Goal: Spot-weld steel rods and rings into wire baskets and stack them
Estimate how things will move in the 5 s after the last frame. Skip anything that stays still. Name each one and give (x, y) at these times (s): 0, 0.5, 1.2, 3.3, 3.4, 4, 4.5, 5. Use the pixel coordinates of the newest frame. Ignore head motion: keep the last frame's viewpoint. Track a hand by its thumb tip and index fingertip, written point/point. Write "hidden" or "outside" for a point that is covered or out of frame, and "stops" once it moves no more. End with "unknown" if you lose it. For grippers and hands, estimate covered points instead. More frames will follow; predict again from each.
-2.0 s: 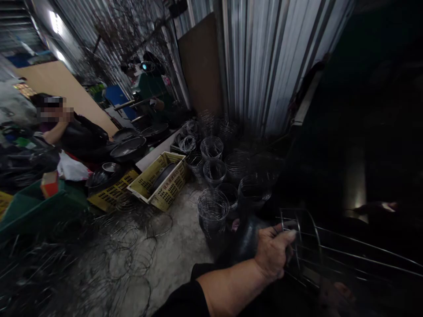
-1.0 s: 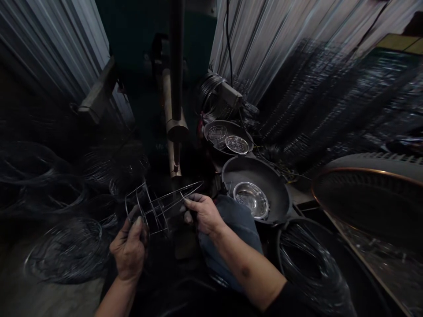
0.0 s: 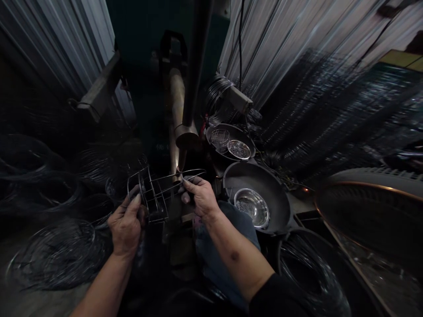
wire basket frame: (153, 195) (153, 193) (149, 196) (175, 259) (168, 267) (142, 257) (148, 230) (149, 225)
left hand: (139, 195)/(138, 187) (140, 193)/(138, 186) (138, 191)/(137, 185) (174, 308)/(178, 281) (171, 296)/(174, 270) (119, 267)/(131, 242) (125, 234)/(126, 220) (132, 235)/(127, 222)
right hand: (183, 180)/(183, 182) (183, 177)/(183, 180) (179, 200)/(179, 199) unknown

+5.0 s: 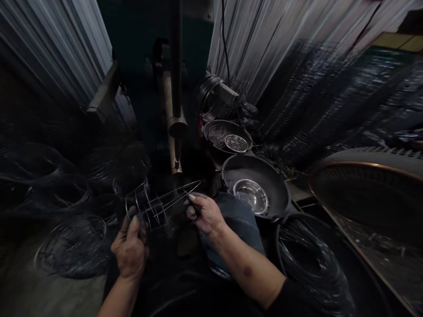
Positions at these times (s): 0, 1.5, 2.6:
wire basket frame: (152, 208) (167, 196) (155, 189)
left hand: (138, 216)/(133, 208) (176, 201)/(174, 189) (171, 173)/(168, 172)
right hand: (189, 197)/(189, 197) (187, 193)/(189, 195) (178, 166)/(180, 169)

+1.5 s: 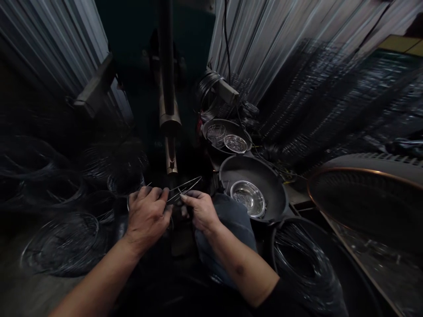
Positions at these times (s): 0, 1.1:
wire basket frame: (159, 197) (147, 189)
left hand: (169, 203)/(168, 190) (164, 174)/(161, 172)
right hand: (180, 195)/(182, 198) (172, 167)/(174, 170)

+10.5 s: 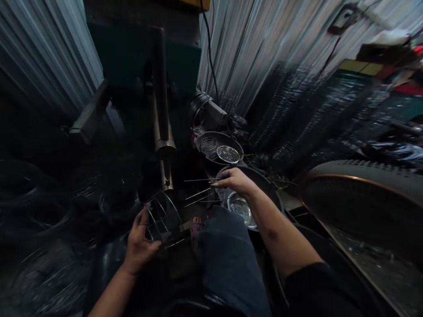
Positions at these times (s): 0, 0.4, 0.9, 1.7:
wire basket frame: (163, 218) (160, 206) (159, 200) (159, 194)
bent steel rod handle: (204, 189) (186, 185) (182, 183) (182, 178)
left hand: (165, 229)/(149, 203) (164, 216)/(148, 191) (162, 209)/(147, 184) (161, 204)/(145, 178)
right hand: (213, 185)/(218, 184) (196, 179)/(201, 178) (193, 175)/(199, 173) (192, 170)/(197, 168)

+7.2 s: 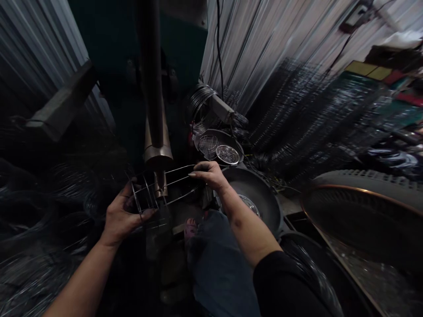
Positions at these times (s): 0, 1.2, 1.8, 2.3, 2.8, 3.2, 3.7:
wire basket frame: (149, 199) (152, 269) (136, 291) (141, 271) (149, 244) (154, 230) (156, 220)
bent steel rod handle: (180, 182) hidden (176, 246) (175, 228) (185, 210) (186, 204) (184, 193)
left hand: (155, 207)/(135, 180) (129, 299)/(135, 257) unknown
right hand: (189, 175)/(194, 173) (171, 251)/(174, 253) (187, 243)/(187, 233) (165, 233)/(168, 228) (182, 219)/(183, 207) (182, 199)/(185, 196) (181, 189)/(185, 190)

